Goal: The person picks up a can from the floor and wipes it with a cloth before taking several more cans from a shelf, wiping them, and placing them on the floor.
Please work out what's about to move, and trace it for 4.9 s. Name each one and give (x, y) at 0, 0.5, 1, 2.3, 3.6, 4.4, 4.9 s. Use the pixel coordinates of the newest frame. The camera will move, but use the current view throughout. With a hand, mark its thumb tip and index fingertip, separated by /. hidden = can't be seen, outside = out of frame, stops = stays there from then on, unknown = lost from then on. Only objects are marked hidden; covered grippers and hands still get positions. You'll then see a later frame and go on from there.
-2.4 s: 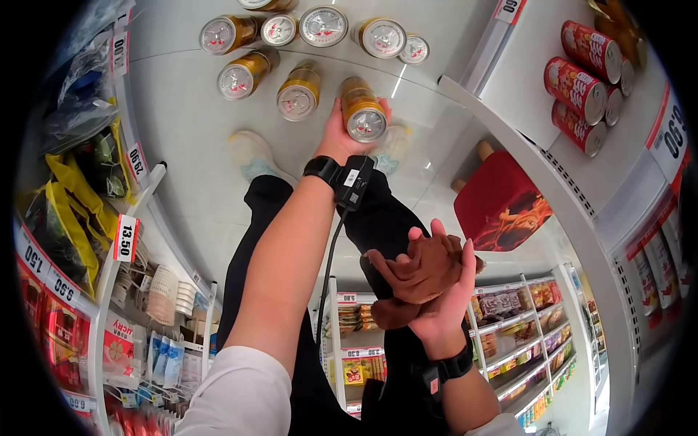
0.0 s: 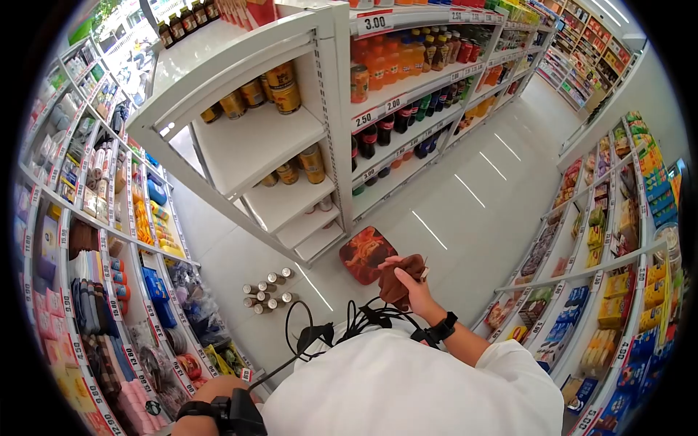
brown cloth: hidden hidden (392, 204) (409, 157) (346, 161) (339, 164) (385, 84)
gold Red Bull can: (279, 75) (279, 75) (279, 75) hidden (291, 126) (277, 124) (326, 109)
gold Red Bull can: (287, 99) (287, 99) (287, 99) hidden (330, 172) (315, 169) hidden

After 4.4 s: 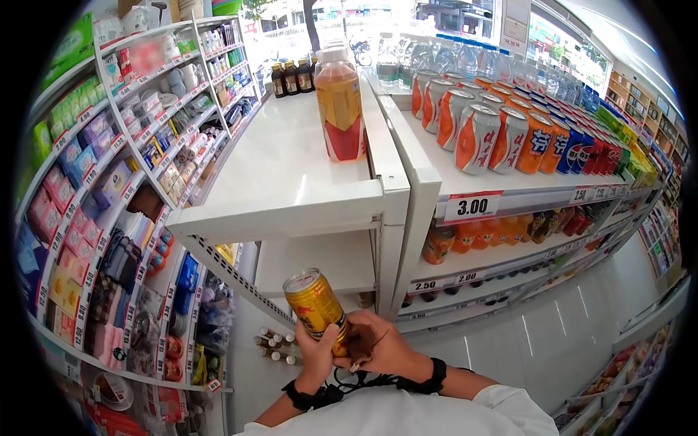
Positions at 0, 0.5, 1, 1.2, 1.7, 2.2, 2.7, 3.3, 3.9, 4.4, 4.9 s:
brown cloth: (361, 340) (439, 308) (432, 327) (438, 327) (439, 325) (446, 327) (450, 335) (498, 337) (488, 331) (483, 334) (486, 351)
gold Red Bull can: (312, 299) (356, 320) (378, 331) (381, 326) (389, 328) (399, 333) (419, 328) (459, 310) (487, 259) stops
gold Red Bull can: (335, 338) hidden hidden hidden hidden hidden hidden hidden (467, 311) (469, 313) (477, 316)
left hand: (332, 318)/(318, 303) (366, 341)/(342, 305) (385, 349)/(368, 313) (388, 345)/(371, 310) (385, 347)/(373, 316) (397, 354)/(384, 318) (404, 352)/(399, 318) (432, 339)/(439, 300) (479, 287)/(472, 267) (474, 281)/(473, 272) (464, 271)/(476, 278)
right hand: (344, 357)/(346, 316) (409, 304)/(419, 279) (403, 319)/(411, 315) (415, 324)/(423, 317) (432, 335)/(423, 311) (435, 333)/(428, 324) (448, 337)/(442, 315) (483, 343)/(484, 327) (457, 329)/(486, 302) (438, 331)/(487, 303) (439, 344)/(497, 314)

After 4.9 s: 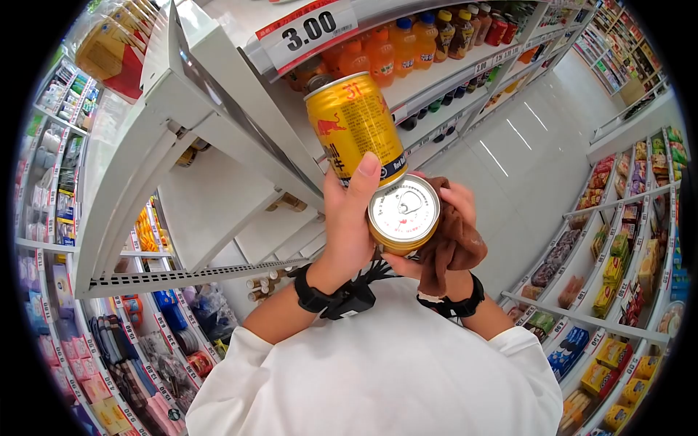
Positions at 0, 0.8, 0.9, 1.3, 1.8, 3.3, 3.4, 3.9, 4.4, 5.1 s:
brown cloth: (453, 242) (437, 242) (443, 244) (499, 248) (554, 239) (457, 239) (451, 241) (461, 234) (465, 223) (504, 210)
gold Red Bull can: (354, 129) (348, 143) (354, 143) (331, 157) (370, 196) hidden hidden hidden hidden hidden
gold Red Bull can: (404, 216) (397, 218) (402, 221) (449, 222) (502, 188) (395, 214) (390, 221) (395, 223) (401, 207) (372, 218)
left hand: (353, 150)/(388, 145) (360, 166)/(369, 152) (363, 166)/(373, 150) (371, 190)/(355, 130) (341, 216)/(376, 157) (393, 268)/(373, 180) (393, 275)/(372, 185) (392, 269)/(374, 193) (393, 269)/(368, 181) (369, 257)/(345, 187)
right hand: (384, 253)/(443, 184) (374, 258)/(409, 190) (375, 249)/(411, 190) (437, 260)/(498, 211) (532, 254)/(519, 165) (389, 236)/(418, 174) (388, 234)/(407, 175) (389, 257)/(427, 203) (390, 245)/(455, 178) (452, 200)/(460, 162)

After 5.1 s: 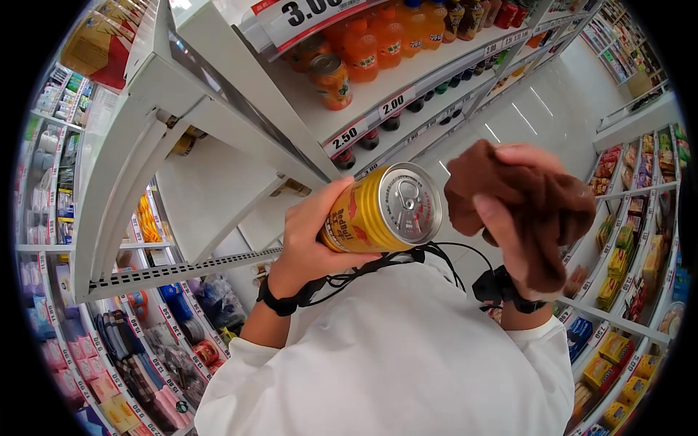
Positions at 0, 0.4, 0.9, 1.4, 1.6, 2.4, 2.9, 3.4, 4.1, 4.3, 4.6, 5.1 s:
brown cloth: (529, 207) (479, 229) (493, 217) (484, 214) (470, 179) (431, 186) (439, 188) (435, 190) (434, 225) (434, 223) (453, 209) (486, 181)
gold Red Bull can: (384, 209) (373, 219) (370, 222) (378, 221) (375, 209) (363, 197) (371, 205) (378, 224) (387, 188) (389, 181) (367, 193) (372, 221)
left hand: (381, 250)/(354, 177) (377, 253)/(354, 186) (375, 253)/(337, 194) (380, 250)/(344, 192) (376, 246)/(342, 188) (373, 238)/(336, 180) (377, 244)/(339, 186) (376, 245)/(349, 192) (351, 209)/(355, 157) (348, 200)/(359, 151) (362, 229)/(339, 163) (366, 248)/(340, 185)
right hand: (473, 195)/(482, 152) (446, 238)/(436, 197) (445, 219)/(443, 180) (426, 210)/(453, 209) (441, 171)/(454, 150) (464, 151)/(403, 130) (442, 176)/(409, 138) (409, 213)/(402, 163) (429, 158)/(396, 169) (432, 155)/(398, 168) (452, 184)/(435, 175) (462, 169)/(471, 158)

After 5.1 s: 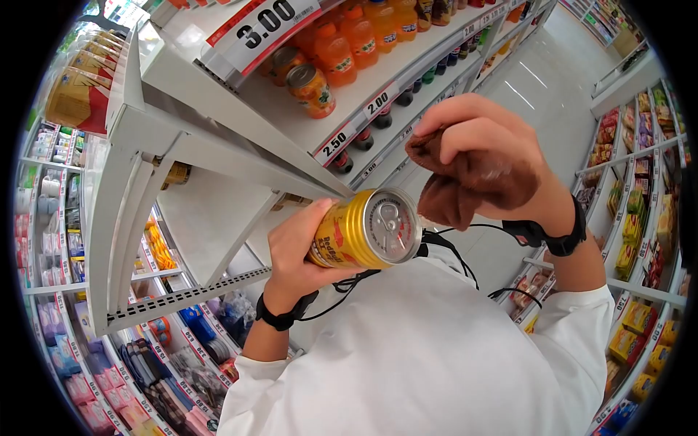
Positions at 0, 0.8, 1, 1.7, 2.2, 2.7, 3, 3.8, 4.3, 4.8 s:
brown cloth: (471, 180) (440, 213) (431, 225) (402, 233) (401, 199) (423, 189) (451, 181) (495, 187) (445, 293) (311, 408)
gold Red Bull can: (368, 230) (364, 236) (361, 237) (357, 243) (351, 237) (364, 225) (391, 211) (437, 251) (413, 327) (319, 413)
left hand: (366, 257)/(331, 199) (364, 266)/(329, 206) (364, 265)/(328, 205) (366, 271)/(337, 209) (364, 267)/(336, 208) (368, 248)/(338, 189) (391, 235)/(365, 178) (452, 287)/(407, 222) (433, 360)/(395, 305) (336, 422)/(302, 406)
right hand: (445, 170)/(451, 159) (410, 183)/(395, 170) (423, 202)/(401, 182) (405, 194)/(376, 187) (405, 242)/(373, 197) (405, 215)/(389, 171) (434, 169)/(415, 158) (493, 205)/(452, 183) (453, 339)/(401, 307) (313, 422)/(301, 398)

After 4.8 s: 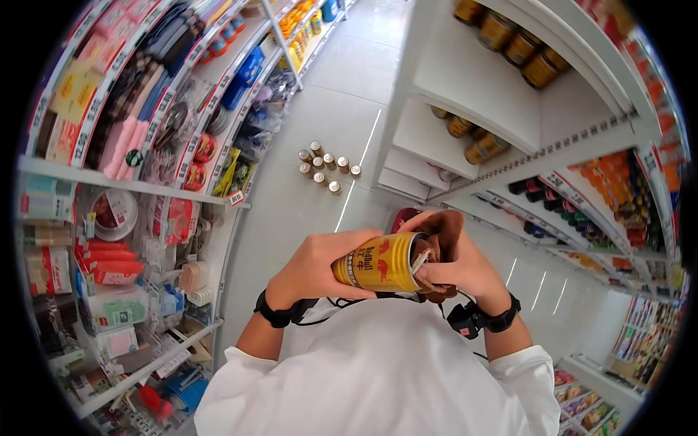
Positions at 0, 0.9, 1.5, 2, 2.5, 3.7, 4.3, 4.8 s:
brown cloth: (438, 249) (308, 175) (330, 87) (278, 59) (237, 51) (299, 147) (332, 162) (331, 177)
gold Red Bull can: hidden hidden (274, 157) hidden hidden hidden (294, 173) (297, 181)
gold Red Bull can: (384, 263) (273, 205) (301, 118) (274, 84) (251, 73) (295, 155) (323, 160) (324, 173)
left hand: (375, 293)/(383, 234) (273, 236)/(261, 188) (299, 144)/(312, 122) (270, 107)/(284, 83) (252, 90)/(267, 66) (294, 169)/(296, 156) (294, 164)/(292, 174) (294, 173)/(295, 180)
right hand: (416, 266)/(416, 227) (286, 213)/(282, 162) (306, 95)/(315, 79) (263, 75)/(275, 45) (228, 64)/(239, 34) (289, 151)/(302, 140) (322, 162)/(336, 158) (324, 172)/(334, 175)

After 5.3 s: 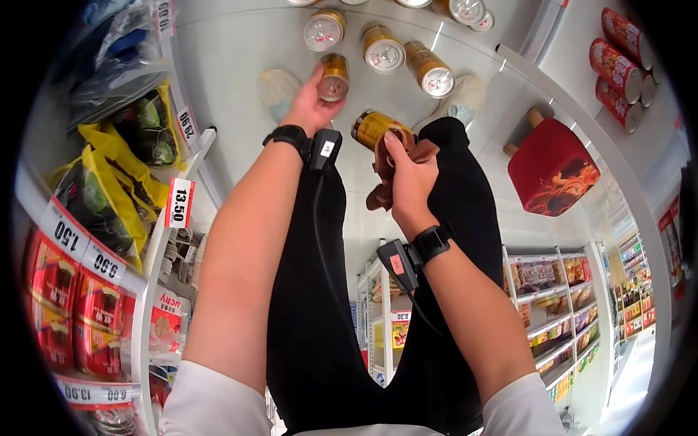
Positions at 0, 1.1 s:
brown cloth: (395, 163) (349, 93)
gold Red Bull can: (377, 131) (339, 70)
left hand: (322, 61)/(329, 68) (329, 52)/(345, 68)
right hand: (390, 131)/(406, 144) (329, 76)/(357, 93)

